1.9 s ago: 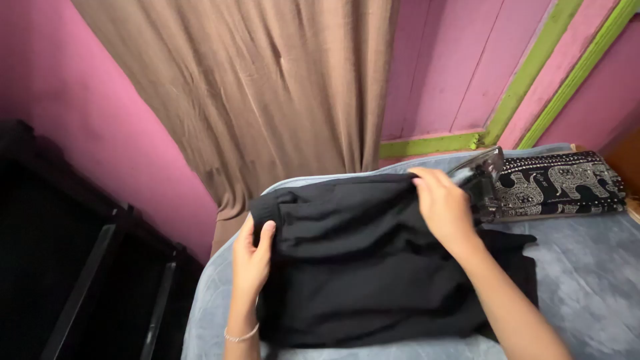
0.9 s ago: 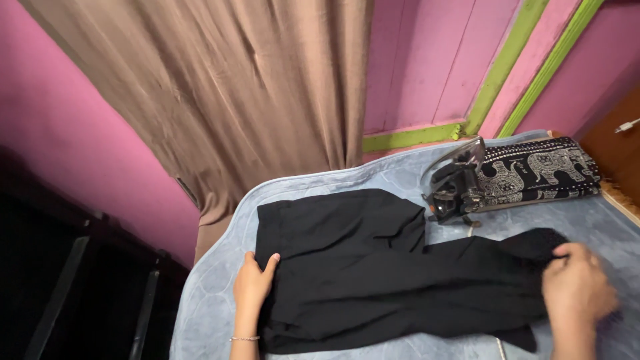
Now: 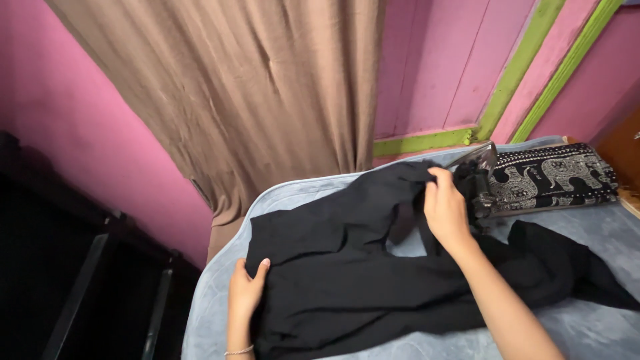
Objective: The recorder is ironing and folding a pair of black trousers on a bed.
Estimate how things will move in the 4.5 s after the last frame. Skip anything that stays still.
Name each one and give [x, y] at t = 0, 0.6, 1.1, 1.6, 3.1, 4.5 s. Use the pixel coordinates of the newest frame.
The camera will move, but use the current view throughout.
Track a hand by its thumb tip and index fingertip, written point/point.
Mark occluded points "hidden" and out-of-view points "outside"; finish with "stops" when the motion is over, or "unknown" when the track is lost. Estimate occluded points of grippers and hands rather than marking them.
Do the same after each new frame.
black trousers: [385, 270] [382, 273] [379, 261] [388, 263] [400, 287] [388, 249]
left hand: [267, 261]/[255, 268] [271, 255]/[254, 253] [279, 265]/[264, 260] [336, 331]/[325, 312] [314, 353]/[310, 347] [323, 277]/[305, 265]
right hand: [435, 181]/[441, 170] [383, 217]/[400, 225] [407, 227]/[413, 214] [465, 283]/[466, 274] [488, 355]/[480, 342] [423, 253]/[418, 228]

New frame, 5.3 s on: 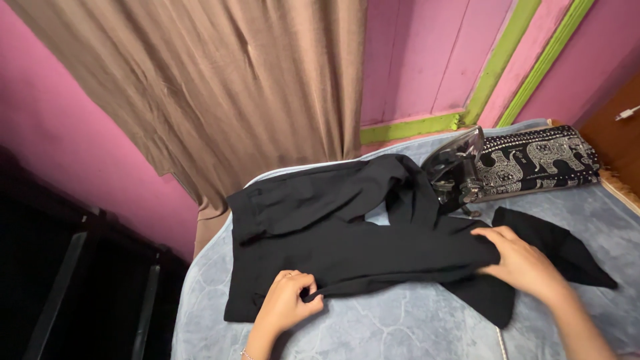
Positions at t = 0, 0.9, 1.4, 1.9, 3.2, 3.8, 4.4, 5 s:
left hand: [321, 301]/[306, 296] [323, 308]/[319, 292] [323, 307]/[321, 293] [321, 300]/[311, 290] [375, 325]/[382, 311] [375, 325]/[382, 308] [376, 325]/[381, 307] [361, 304]/[368, 289]
right hand: [481, 270]/[478, 233] [468, 245]/[484, 240] [506, 208]/[514, 200] [454, 278]/[447, 266] [376, 230]/[375, 222] [480, 217]/[486, 211] [515, 236]/[510, 223] [495, 221]/[496, 211]

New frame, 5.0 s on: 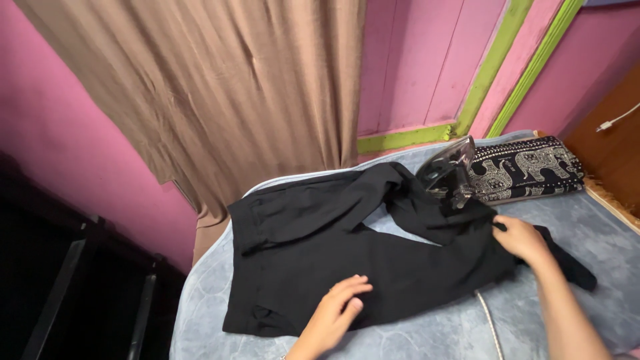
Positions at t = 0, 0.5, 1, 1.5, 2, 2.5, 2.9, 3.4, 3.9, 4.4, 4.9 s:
black trousers: [368, 250] [361, 247] [353, 248] [351, 246] [351, 246] [351, 246] [351, 246] [350, 246] [359, 247] stops
black and chrome clothes iron: [448, 173] [448, 173] [448, 173] [446, 175] [497, 209] [533, 220] stops
left hand: [365, 309]/[372, 294] [333, 277]/[347, 273] [334, 277]/[349, 274] [335, 275]/[349, 273] [341, 277]/[352, 277] [342, 278]/[353, 278] [339, 274]/[349, 274] [318, 272]/[315, 259] [283, 258]/[274, 246] [269, 264]/[238, 267] [260, 259]/[241, 263]
right hand: [493, 228]/[494, 218] [434, 235]/[428, 227] [407, 223]/[398, 213] [438, 202]/[450, 199] [483, 226]/[500, 229] [510, 235]/[555, 238] [481, 236]/[495, 233] [388, 242]/[381, 220] [430, 208]/[417, 192] [377, 218]/[396, 200] [384, 218]/[387, 218]

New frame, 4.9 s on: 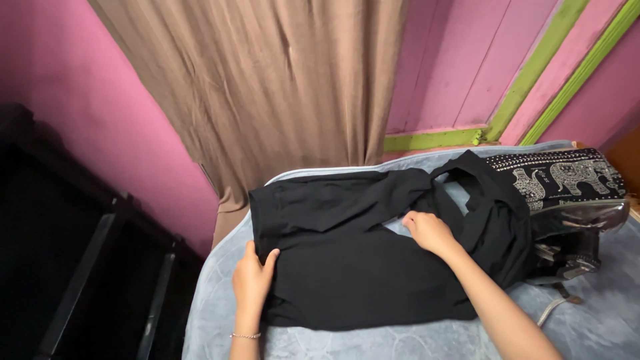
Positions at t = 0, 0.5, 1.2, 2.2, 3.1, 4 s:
black trousers: [378, 248] [380, 241] [381, 244] [391, 253] [389, 249] [388, 243]
left hand: [277, 251]/[258, 252] [271, 244]/[251, 246] [352, 328]/[344, 308] [377, 237]/[390, 223] [374, 220]/[369, 223] [370, 221]/[367, 222]
right hand: [405, 221]/[407, 222] [387, 216]/[391, 211] [460, 299]/[455, 287] [461, 216]/[467, 203] [477, 256]/[481, 259] [495, 228]/[487, 220]

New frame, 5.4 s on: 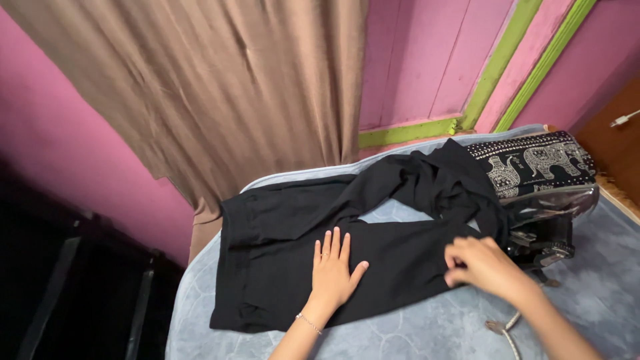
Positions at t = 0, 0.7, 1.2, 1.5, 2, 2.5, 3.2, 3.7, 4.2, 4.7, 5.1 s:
black trousers: [365, 245] [363, 245] [363, 245] [363, 245] [340, 221] [345, 229] [367, 253] [358, 253] [342, 230] [336, 225] [336, 225]
black and chrome clothes iron: [545, 226] [545, 226] [539, 200] [472, 197] [373, 261] [341, 277] [319, 263] [309, 274] [334, 287] [367, 266] [363, 266]
left hand: [365, 264]/[345, 234] [367, 270]/[343, 237] [319, 271]/[307, 250] [295, 257]/[291, 246] [244, 256]/[225, 266] [236, 253]/[223, 264] [220, 258]/[226, 269] [221, 257]/[224, 267] [221, 254]/[224, 266] [292, 251]/[285, 236] [293, 256]/[284, 236]
right hand: [450, 275]/[453, 258] [525, 267]/[564, 280] [513, 229]/[531, 242] [465, 217]/[502, 223] [359, 254]/[371, 238] [331, 281]/[333, 254] [299, 254]/[307, 230] [296, 272]/[296, 244] [329, 292]/[313, 269] [357, 270]/[345, 239] [353, 267]/[352, 244]

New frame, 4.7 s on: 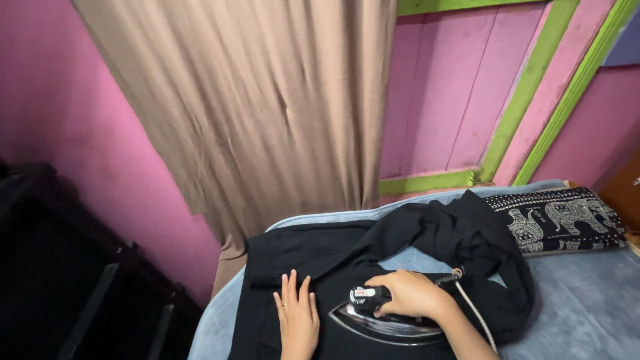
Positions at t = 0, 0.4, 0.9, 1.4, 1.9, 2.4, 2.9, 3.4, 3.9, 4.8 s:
black and chrome clothes iron: [388, 314] [384, 315] [390, 327] [387, 300] [387, 313] [387, 315] [388, 315] [392, 302] [392, 307] [385, 299]
right hand: [378, 318]/[365, 286] [373, 315]/[372, 291] [396, 337]/[372, 310] [378, 293]/[375, 270] [383, 320]/[364, 286] [382, 319]/[364, 284] [381, 318]/[363, 285] [383, 296]/[377, 272] [382, 302]/[369, 273] [370, 291]/[375, 265]

